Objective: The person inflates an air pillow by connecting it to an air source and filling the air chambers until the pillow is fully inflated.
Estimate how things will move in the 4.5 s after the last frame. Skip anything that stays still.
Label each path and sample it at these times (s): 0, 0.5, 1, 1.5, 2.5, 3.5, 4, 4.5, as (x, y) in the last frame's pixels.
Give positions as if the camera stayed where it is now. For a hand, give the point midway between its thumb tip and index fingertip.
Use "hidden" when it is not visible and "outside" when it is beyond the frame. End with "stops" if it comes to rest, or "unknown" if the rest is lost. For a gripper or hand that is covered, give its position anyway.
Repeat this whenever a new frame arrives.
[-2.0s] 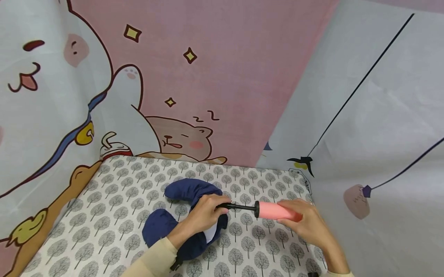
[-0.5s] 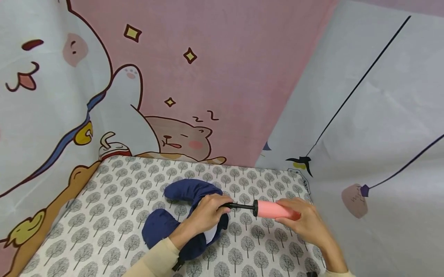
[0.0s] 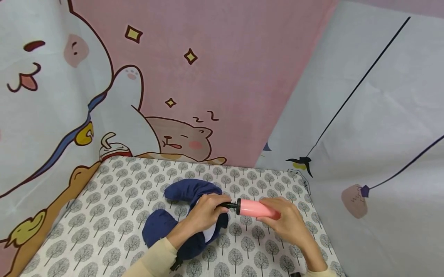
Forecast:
pink hand pump with black nozzle: (251, 209) (279, 209) (261, 209) (255, 208) (267, 210) (276, 209) (262, 208) (258, 209)
right hand: (264, 212) (293, 212) (275, 212) (268, 211) (281, 214) (290, 213) (275, 212) (271, 212)

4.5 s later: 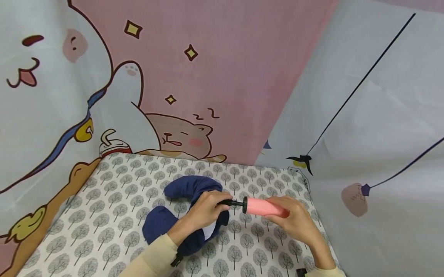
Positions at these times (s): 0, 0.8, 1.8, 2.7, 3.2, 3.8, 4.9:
pink hand pump with black nozzle: (257, 207) (275, 211) (274, 210) (253, 208) (273, 210) (271, 211) (286, 209)
right hand: (271, 210) (289, 213) (290, 213) (267, 211) (287, 213) (287, 213) (301, 213)

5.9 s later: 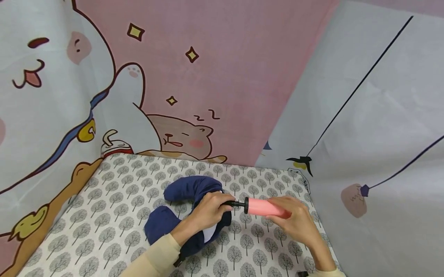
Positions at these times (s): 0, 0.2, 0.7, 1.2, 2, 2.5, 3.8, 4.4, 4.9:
pink hand pump with black nozzle: (259, 207) (268, 208) (284, 209) (253, 206) (287, 211) (257, 208) (272, 209) (261, 207) (290, 208)
right hand: (273, 211) (284, 211) (298, 212) (266, 209) (302, 214) (270, 212) (287, 212) (275, 211) (305, 212)

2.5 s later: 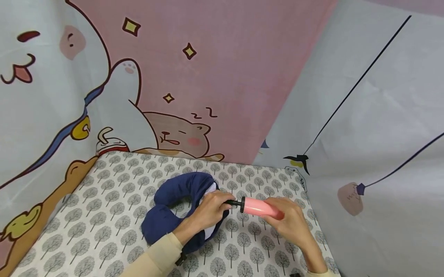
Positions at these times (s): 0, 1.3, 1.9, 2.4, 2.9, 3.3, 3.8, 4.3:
pink hand pump with black nozzle: (255, 207) (269, 208) (259, 206) (288, 207) (260, 205) (256, 204) (286, 208) (264, 208)
right hand: (268, 211) (284, 210) (272, 209) (302, 210) (273, 209) (270, 208) (301, 212) (279, 211)

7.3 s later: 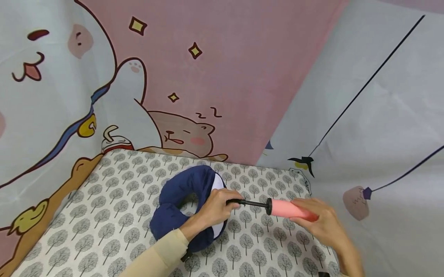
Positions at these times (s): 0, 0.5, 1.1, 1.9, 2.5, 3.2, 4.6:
pink hand pump with black nozzle: (280, 209) (256, 202) (256, 201) (258, 208) stops
left hand: (247, 201) (245, 200) (243, 200) (245, 203) (244, 204) (236, 194) (219, 196)
right hand: (297, 212) (271, 206) (268, 204) (247, 204) stops

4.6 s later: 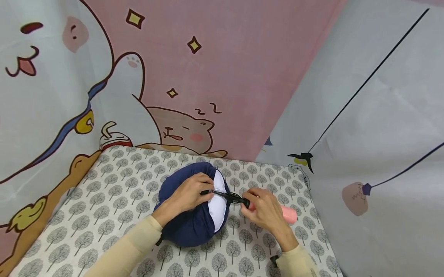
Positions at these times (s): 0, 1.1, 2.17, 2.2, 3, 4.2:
pink hand pump with black nozzle: (259, 206) (279, 203) (281, 207) stops
right hand: (247, 201) (270, 196) (272, 201) (272, 200) (265, 192) (225, 190)

